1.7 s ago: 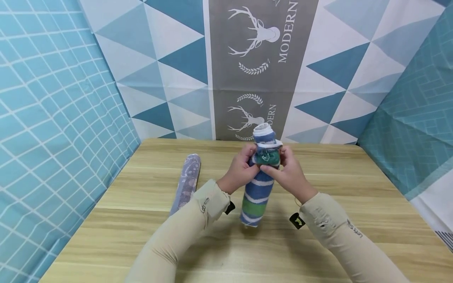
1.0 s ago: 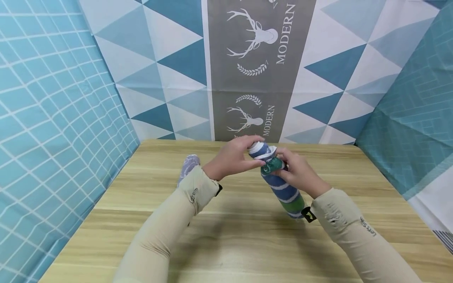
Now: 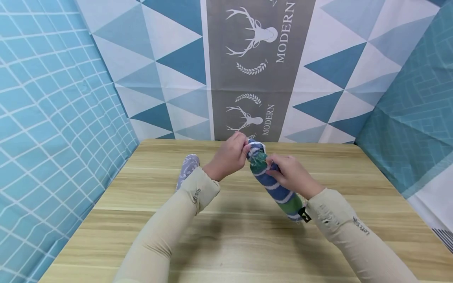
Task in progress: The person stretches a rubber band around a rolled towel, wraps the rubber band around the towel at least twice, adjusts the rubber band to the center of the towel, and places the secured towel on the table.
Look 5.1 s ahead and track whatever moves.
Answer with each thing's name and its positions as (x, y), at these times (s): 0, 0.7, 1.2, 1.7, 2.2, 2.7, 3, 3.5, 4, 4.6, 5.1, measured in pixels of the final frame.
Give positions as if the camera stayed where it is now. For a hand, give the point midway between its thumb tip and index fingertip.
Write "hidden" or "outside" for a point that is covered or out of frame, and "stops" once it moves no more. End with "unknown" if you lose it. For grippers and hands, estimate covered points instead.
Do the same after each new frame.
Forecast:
blue-green striped rolled towel: (274, 185) (270, 192) (267, 192) (265, 190) (265, 198) (265, 197) (265, 197) (262, 199) (259, 200) (257, 199) (263, 199)
thin rubber band: (258, 158) (257, 173) (254, 162) (258, 165) (258, 174) (258, 175) (257, 176) (257, 175) (256, 175) (250, 173) (258, 169)
left hand: (245, 147) (253, 158) (248, 149) (250, 151) (252, 159) (253, 160) (253, 161) (252, 160) (255, 160) (244, 157) (245, 155)
right hand: (264, 170) (259, 173) (260, 177) (263, 169) (259, 166) (261, 171) (262, 172) (262, 175) (262, 181) (258, 183) (251, 176)

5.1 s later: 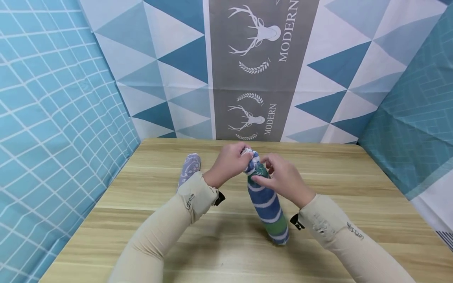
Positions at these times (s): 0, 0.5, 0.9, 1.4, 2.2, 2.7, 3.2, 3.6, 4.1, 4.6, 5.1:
blue-green striped rolled towel: (265, 199) (266, 195) (264, 195) (268, 197) (260, 202) (266, 205) (267, 205) (256, 170) (266, 186) (265, 188) (256, 200)
left hand: (247, 155) (251, 153) (255, 159) (252, 153) (253, 156) (255, 159) (254, 156) unknown
right hand: (253, 176) (261, 168) (261, 167) (261, 169) (255, 165) (259, 166) (264, 173) (263, 186) (256, 169) (255, 171) (251, 174)

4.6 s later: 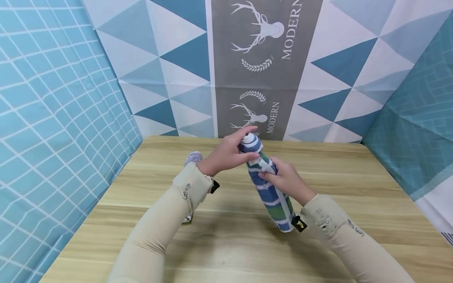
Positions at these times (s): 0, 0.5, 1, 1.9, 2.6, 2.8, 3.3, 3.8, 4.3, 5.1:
blue-green striped rolled towel: (267, 187) (258, 199) (261, 198) (258, 201) (259, 204) (261, 205) (262, 209) (262, 207) (256, 192) (259, 186)
thin rubber band: hidden hidden hidden (254, 170) (252, 172) (251, 172) (253, 178) (251, 175) (245, 160) (259, 164)
left hand: (254, 144) (252, 153) (251, 162) (252, 154) (254, 161) (255, 160) (254, 164) (249, 158) (235, 149) (252, 156)
right hand: (257, 170) (253, 173) (258, 170) (260, 176) (255, 175) (254, 172) (256, 173) (252, 185) (258, 192) (263, 177)

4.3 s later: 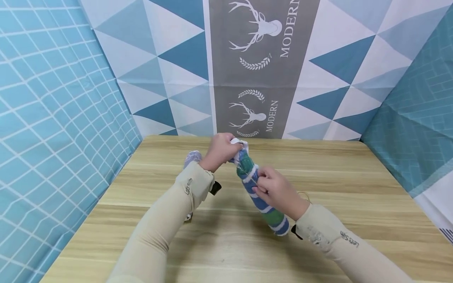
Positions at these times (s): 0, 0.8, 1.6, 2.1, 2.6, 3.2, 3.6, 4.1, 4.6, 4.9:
blue-green striped rolled towel: (255, 190) (257, 184) (258, 191) (256, 193) (256, 208) (263, 203) (254, 190) (248, 195) (270, 193) (266, 194)
thin rubber band: (243, 158) (258, 163) (259, 167) (259, 168) (258, 171) (261, 169) (258, 165) (255, 167) (261, 168) (256, 169)
left hand: (234, 147) (250, 155) (253, 158) (254, 157) (254, 156) (256, 152) (254, 146) (250, 146) (258, 154) (255, 156)
right hand: (257, 190) (261, 176) (259, 163) (259, 162) (260, 172) (265, 169) (264, 165) (260, 167) (254, 170) (256, 168)

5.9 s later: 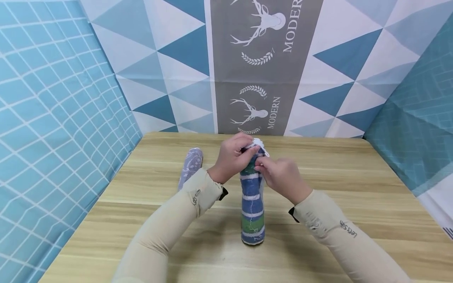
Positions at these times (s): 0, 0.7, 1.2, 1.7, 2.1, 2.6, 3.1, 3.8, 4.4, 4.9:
blue-green striped rolled towel: (252, 193) (257, 200) (252, 185) (260, 181) (263, 187) (262, 196) (252, 163) (264, 195) (264, 192) (265, 189)
thin rubber band: (251, 167) (253, 160) (246, 158) (259, 153) (255, 156) (256, 167) (257, 167) (258, 167) (256, 168) (260, 165)
left hand: (253, 149) (247, 146) (238, 139) (247, 146) (248, 146) (254, 153) (246, 137) (258, 156) (261, 151) (260, 151)
right hand: (254, 167) (258, 179) (250, 178) (260, 169) (261, 167) (255, 164) (259, 175) (264, 163) (263, 170) (262, 164)

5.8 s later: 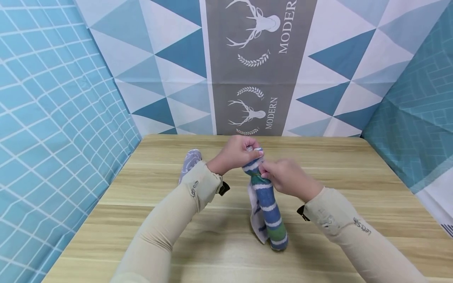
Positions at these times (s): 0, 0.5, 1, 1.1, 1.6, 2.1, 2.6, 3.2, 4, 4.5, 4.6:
blue-green striped rolled towel: (265, 198) (265, 197) (264, 201) (265, 199) (264, 196) (266, 182) (266, 188) (262, 197) (261, 202) (262, 196) (262, 194)
thin rubber band: (257, 174) (256, 180) (254, 183) (254, 183) (253, 180) (260, 169) (261, 169) (256, 176) (255, 179) (255, 171) (254, 167)
left hand: (255, 155) (242, 152) (248, 159) (249, 159) (253, 160) (250, 146) (253, 161) (252, 158) (256, 157) (247, 148) (243, 145)
right hand: (258, 176) (260, 193) (255, 191) (257, 186) (254, 179) (258, 173) (259, 167) (257, 169) (257, 180) (262, 189) (261, 189)

